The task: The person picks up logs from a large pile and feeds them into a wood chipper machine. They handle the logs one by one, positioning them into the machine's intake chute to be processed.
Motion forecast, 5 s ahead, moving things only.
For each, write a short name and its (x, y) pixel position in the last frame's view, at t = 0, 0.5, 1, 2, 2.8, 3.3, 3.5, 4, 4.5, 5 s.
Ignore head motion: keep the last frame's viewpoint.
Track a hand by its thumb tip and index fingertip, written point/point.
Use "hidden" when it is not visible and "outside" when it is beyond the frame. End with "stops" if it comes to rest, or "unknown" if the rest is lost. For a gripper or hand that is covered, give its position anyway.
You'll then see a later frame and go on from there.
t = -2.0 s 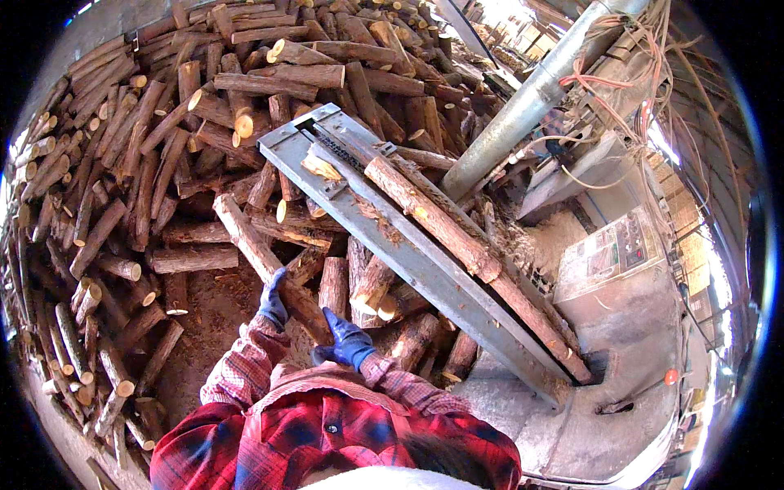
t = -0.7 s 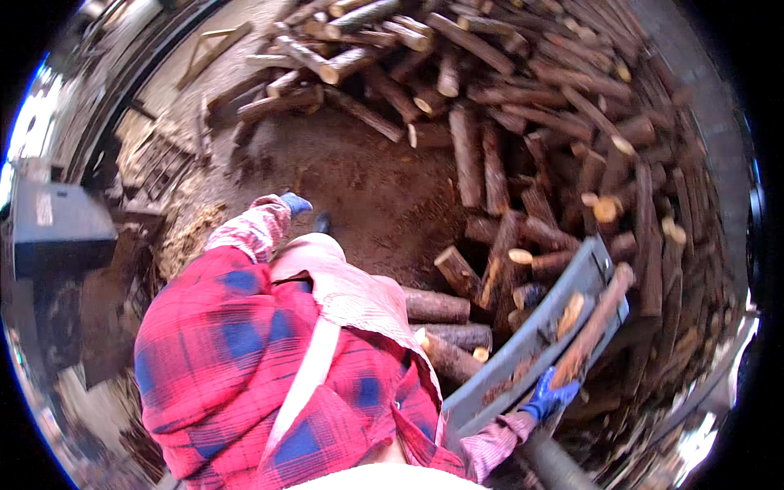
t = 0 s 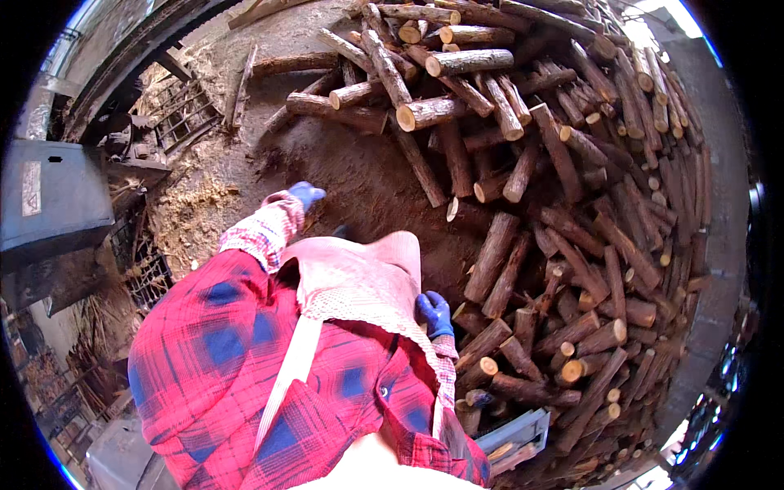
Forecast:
pale rough-barked log: (386, 67) (386, 67) (383, 95) (399, 104) (406, 155) (411, 346) (405, 352) (406, 405) (432, 473) outside
long reddish log: (456, 83) (456, 83) (460, 87) (462, 119) (463, 151) (456, 421) outside outside outside outside
left hand: (322, 201)/(315, 197) (339, 161)/(338, 168) (395, 106)/(364, 103) (402, 90)/(373, 91) (403, 155)/(402, 165) (423, 334)/(415, 338) (423, 339)/(416, 344) (430, 389)/(426, 389) (447, 446)/(450, 445) outside
right hand: (418, 297)/(422, 293) (457, 180)/(467, 174) (461, 107)/(468, 96) (464, 166)/(478, 156) (436, 182)/(436, 179) (407, 390)/(420, 374) (406, 447)/(423, 437) outside (380, 470)/(401, 448) (435, 482)/(460, 484)

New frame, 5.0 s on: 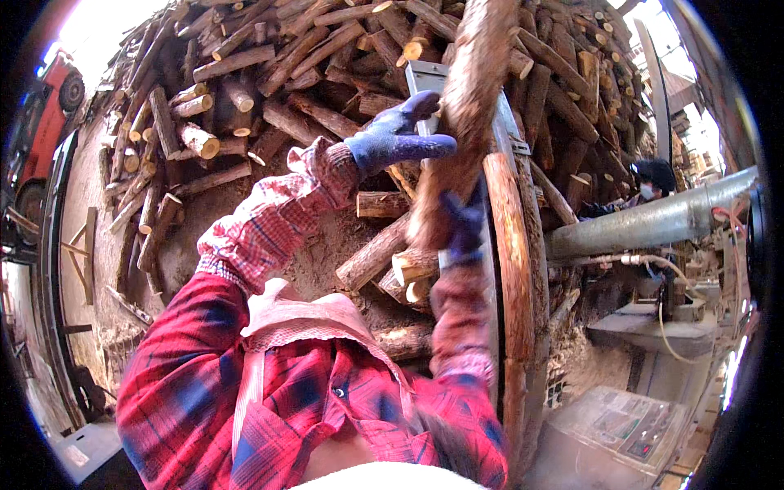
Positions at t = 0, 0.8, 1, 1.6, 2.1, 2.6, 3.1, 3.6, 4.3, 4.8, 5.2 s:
pale rough-barked log: (463, 116) (509, 133) (504, 132) hidden hidden hidden hidden hidden hidden hidden hidden
brown bark log: (151, 206) (151, 206) (151, 206) (151, 206) (151, 206) (162, 194) (172, 181) (238, 163) (488, 101) (504, 132) hidden
left hand: (448, 147)/(438, 99) (210, 359)/(204, 348) (204, 291)/(210, 299) (191, 240)/(196, 250) (163, 226)/(160, 241) (164, 208)/(173, 215) (184, 193)/(193, 193) (234, 145)/(255, 148) (328, 178)/(326, 164) (214, 297)/(211, 307) (181, 279)/(186, 289)
right hand: (440, 193)/(469, 167) (509, 185)/(536, 163) (465, 139)/(495, 145) (284, 163)/(294, 167) (190, 190)/(197, 188) (174, 201)/(180, 205) (193, 193)/(205, 194) (239, 188)/(258, 173) (479, 136)/(513, 115) (515, 186)/(540, 190) (273, 183)/(271, 180)

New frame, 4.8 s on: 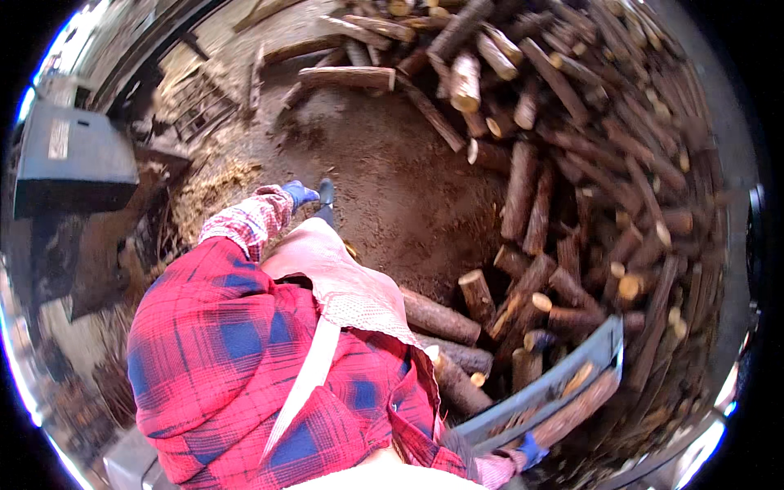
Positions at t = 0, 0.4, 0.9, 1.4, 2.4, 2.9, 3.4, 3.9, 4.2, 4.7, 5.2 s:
reddish scaly log: (347, 77) (347, 77) (347, 77) (338, 75) (510, 240) (585, 448) (577, 410) (594, 370) stops
thick log with peeling bark: (464, 81) (464, 81) (464, 81) (464, 81) (464, 81) (464, 81) (464, 81) (464, 81) (468, 76) (469, 76) (599, 198)
left hand: (320, 201)/(306, 197) (315, 143)/(307, 150) (310, 123)/(310, 131) (346, 82)/(342, 98) (469, 246)/(473, 221) (474, 303)/(481, 275) (429, 224)/(420, 197) (422, 105)/(413, 111) (448, 80)/(442, 82) (453, 85)/(455, 78) (581, 188)/(578, 191)
right hand: (533, 429)/(536, 445) (469, 212)/(469, 204) (404, 72)/(405, 91) (383, 77)/(380, 85) (495, 259)/(484, 234) (569, 432)/(588, 438) (552, 418)/(565, 432) (477, 173)/(484, 181) (470, 96)/(479, 107) (460, 85)/(459, 98) (556, 185)/(561, 208)

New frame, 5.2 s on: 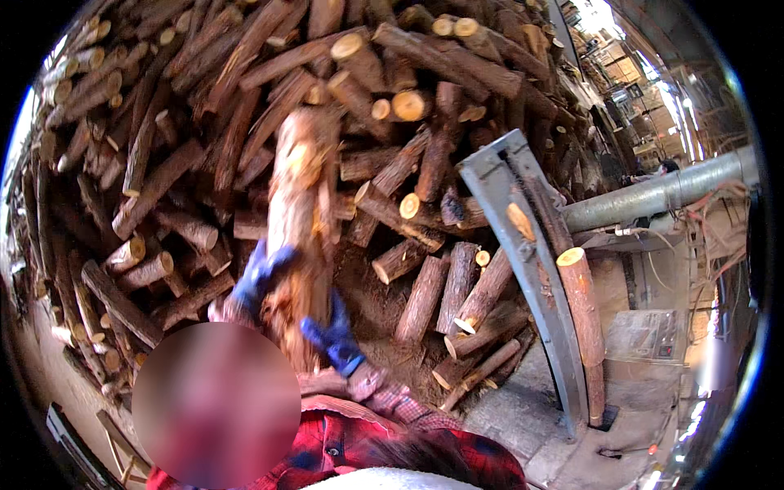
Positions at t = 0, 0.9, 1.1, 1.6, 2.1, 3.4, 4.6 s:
grey-barked log: (120, 303) (120, 303) (120, 303) (133, 319) (143, 337) (576, 283) hidden
left hand: (289, 255)/(288, 235) (201, 382)/(205, 381) (166, 349)/(167, 360) (140, 315)/(127, 324) (167, 345)/(180, 338) (410, 356)/(380, 334) (230, 272)/(235, 279)
right hand: (301, 321)/(320, 289) (268, 300)/(260, 305) (241, 283)/(244, 281) (156, 314)/(161, 309) (166, 328)/(171, 333) (573, 305)/(586, 281) (199, 246)/(203, 216)

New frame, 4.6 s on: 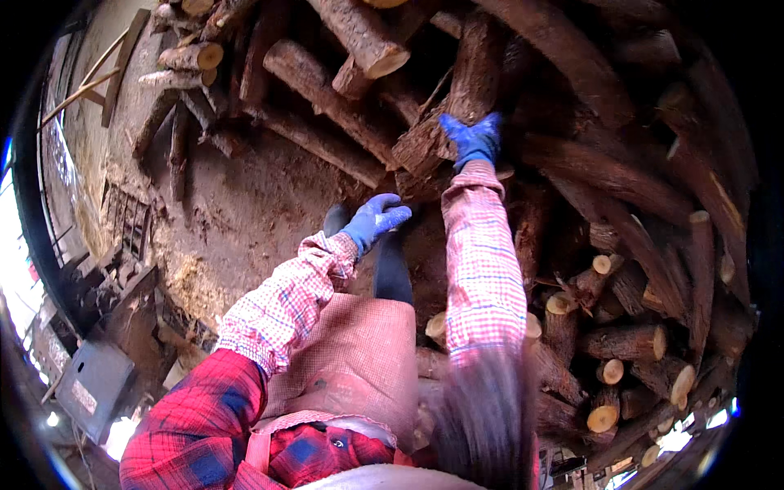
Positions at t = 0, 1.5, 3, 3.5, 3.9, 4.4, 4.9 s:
short brown log: (475, 73) outside hidden hidden hidden hidden hidden
thick reddish-brown log: (564, 55) (564, 55) outside (459, 145) (438, 387) outside outside
left hand: (410, 211)/(400, 200) outside (375, 285)/(373, 283) (462, 123)/(466, 129) (442, 372)/(441, 332) outside (375, 488)/(399, 477)
right hand: (442, 119)/(495, 111) outside (563, 72)/(590, 18) (442, 212)/(475, 187) (478, 365)/(440, 334) outside outside

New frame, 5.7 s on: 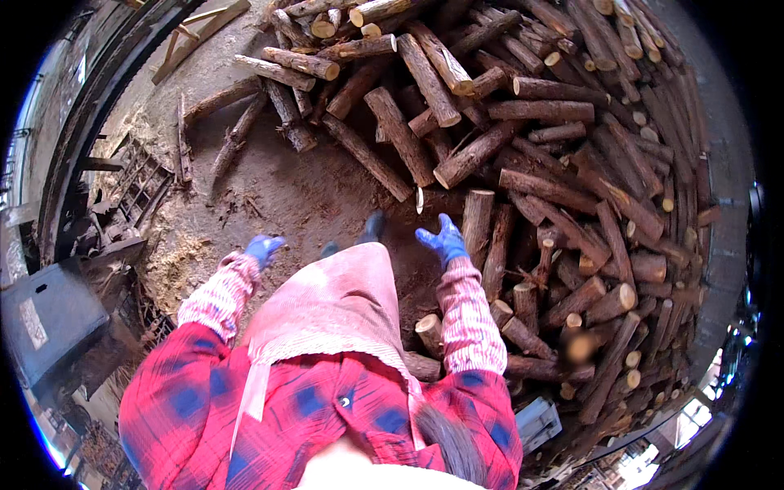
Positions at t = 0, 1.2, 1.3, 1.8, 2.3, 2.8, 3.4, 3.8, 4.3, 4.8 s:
light brown knotted log: (429, 80) (371, 217) (372, 255) (452, 446) outside outside hidden hidden hidden hidden
slim brown log: (456, 100) (456, 100) (456, 100) (456, 100) (456, 100) (456, 100) (456, 100) (420, 131) (437, 153) (410, 277)
thick rough-barked log: (478, 153) (478, 153) (478, 153) (478, 153) (478, 153) (478, 153) (478, 153) (473, 165) (458, 200) (443, 303)
left hand: (281, 239)/(278, 251) (353, 195)/(364, 206) (367, 212)/(385, 223) (460, 429)/(463, 421) (438, 452)/(453, 431) (340, 265)/(329, 253) (380, 181)/(360, 170) (451, 122)/(445, 104) (439, 152)/(434, 154) (409, 281)/(408, 275)
right hand: (417, 233)/(443, 215) (385, 281)/(371, 270) (376, 327)/(372, 306) (425, 433)/(448, 436) (432, 489)/outside (457, 377)/(479, 376) (456, 226)/(466, 227) (467, 157)/(479, 162) (464, 225)/(457, 213) (462, 312)/(445, 291)

